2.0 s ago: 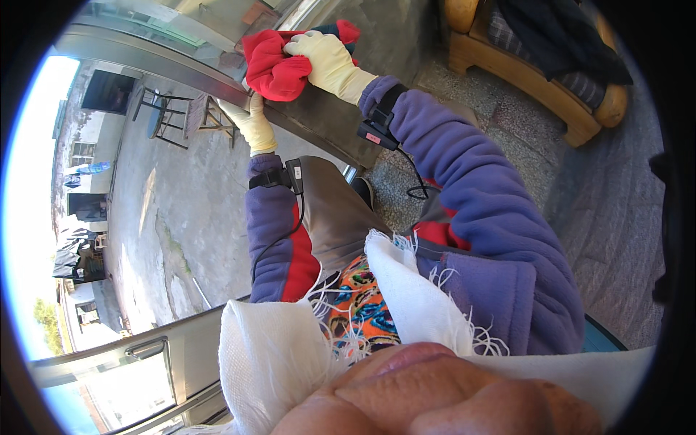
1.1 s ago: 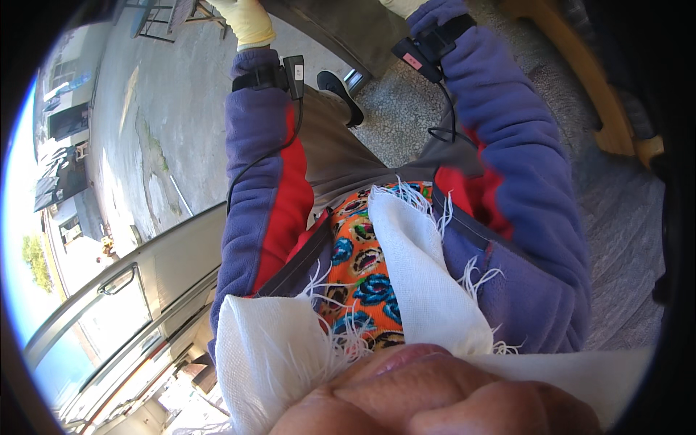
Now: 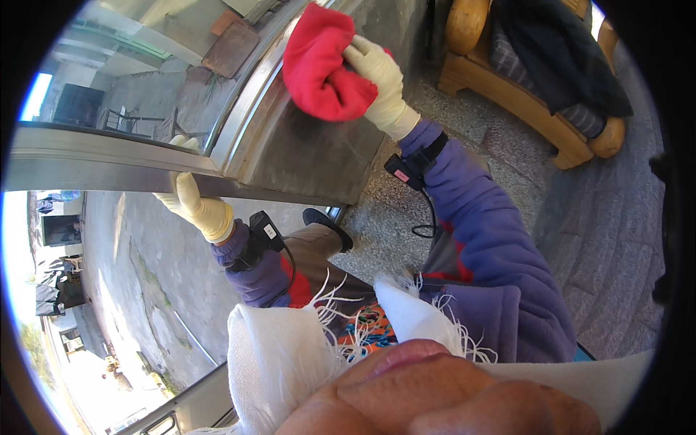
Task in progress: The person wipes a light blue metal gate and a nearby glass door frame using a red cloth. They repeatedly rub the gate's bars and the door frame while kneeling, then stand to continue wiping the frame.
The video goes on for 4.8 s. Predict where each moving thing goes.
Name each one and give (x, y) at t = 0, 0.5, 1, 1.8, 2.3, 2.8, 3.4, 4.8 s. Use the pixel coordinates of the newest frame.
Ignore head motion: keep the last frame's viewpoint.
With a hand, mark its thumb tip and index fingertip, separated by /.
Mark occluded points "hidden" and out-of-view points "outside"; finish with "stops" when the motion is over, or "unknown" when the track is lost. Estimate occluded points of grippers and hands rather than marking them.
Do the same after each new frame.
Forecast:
red cloth: (324, 65) (386, 114) (336, 11) (368, 178) (338, 128) (375, 178) (341, 192) (291, 78)
left hand: (179, 172)/(156, 151) (177, 181)/(157, 153) (180, 176)/(153, 155) (183, 167)/(148, 151) (185, 150)/(138, 140) (179, 169)/(155, 142) (190, 152)/(132, 137) (197, 157)/(136, 140)
right hand: (341, 67)/(338, 44) (381, 93)/(390, 96) (360, 8)/outside (362, 167)/(366, 165) (327, 107)/(343, 74) (367, 184)/(373, 172) (339, 178)/(333, 167) (314, 97)/(286, 69)

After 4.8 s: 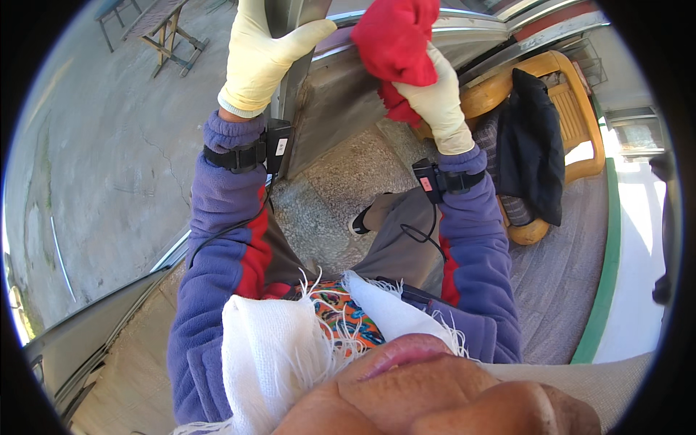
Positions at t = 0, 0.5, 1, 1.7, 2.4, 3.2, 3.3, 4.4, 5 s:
red cloth: (396, 46) (466, 44) (356, 75) (447, 54) (440, 53) (454, 61) (456, 61) (478, 56) (455, 34)
left hand: (326, 24)/outside (323, 24)/outside (322, 23)/outside (327, 23)/outside (323, 24)/outside (316, 20)/outside (317, 21)/outside (296, 23)/outside (291, 24)/outside
right hand: (396, 72)/(401, 38) (459, 52)/(467, 41) (367, 107)/(374, 70) (436, 47)/(447, 38) (433, 46)/(450, 33) (451, 35)/(464, 34) (453, 34)/(466, 35) (491, 42)/(499, 41) (455, 48)/(456, 30)

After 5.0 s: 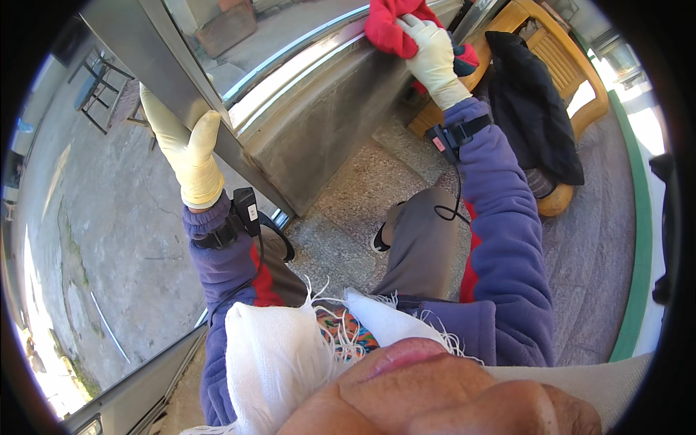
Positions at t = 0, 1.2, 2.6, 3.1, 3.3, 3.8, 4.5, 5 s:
red cloth: (396, 26) (395, 153) (393, 128) (418, 87) (416, 88) (413, 83) (382, 104) (406, 81)
left hand: (210, 107)/(161, 76) (356, 161)/(350, 154) (160, 133)/(143, 115) (194, 105)/(189, 89) (194, 105)/(188, 90) (196, 103)/(187, 82) (199, 104)/(191, 87) (188, 110)/(190, 83)
right hand: (403, 41)/(395, 22) (443, 137)/(413, 118) (388, 77)/(392, 52) (403, 36)/(399, 16) (399, 30)/(397, 13) (410, 23)/(403, 10) (375, 50)/(363, 31) (394, 37)/(388, 19)

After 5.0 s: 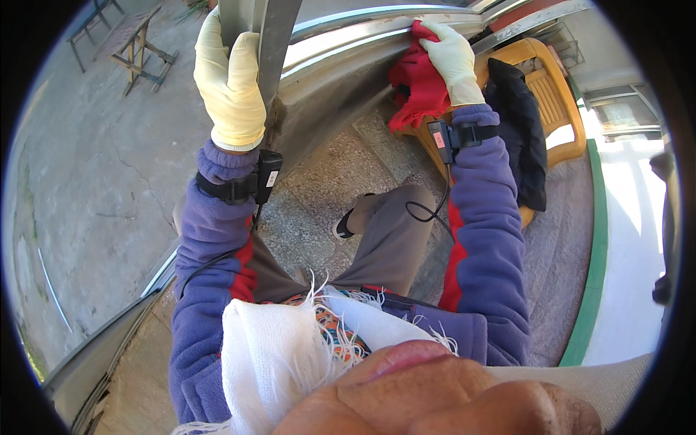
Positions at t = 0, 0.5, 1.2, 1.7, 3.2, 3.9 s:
red cloth: (418, 80) (373, 101) (372, 106) (406, 81) (415, 83) (414, 87)
left hand: (226, 35)/(232, 10) (266, 46)/(227, 1) (269, 42)/(228, 2) (262, 49)/(232, 5) (267, 47)/(222, 8) (270, 45)/(231, 2)
right hand: (422, 39)/(422, 22) (392, 46)/(393, 24) (380, 56)/(378, 31) (410, 41)/(414, 22) (437, 32)/(441, 17) (440, 34)/(441, 17)

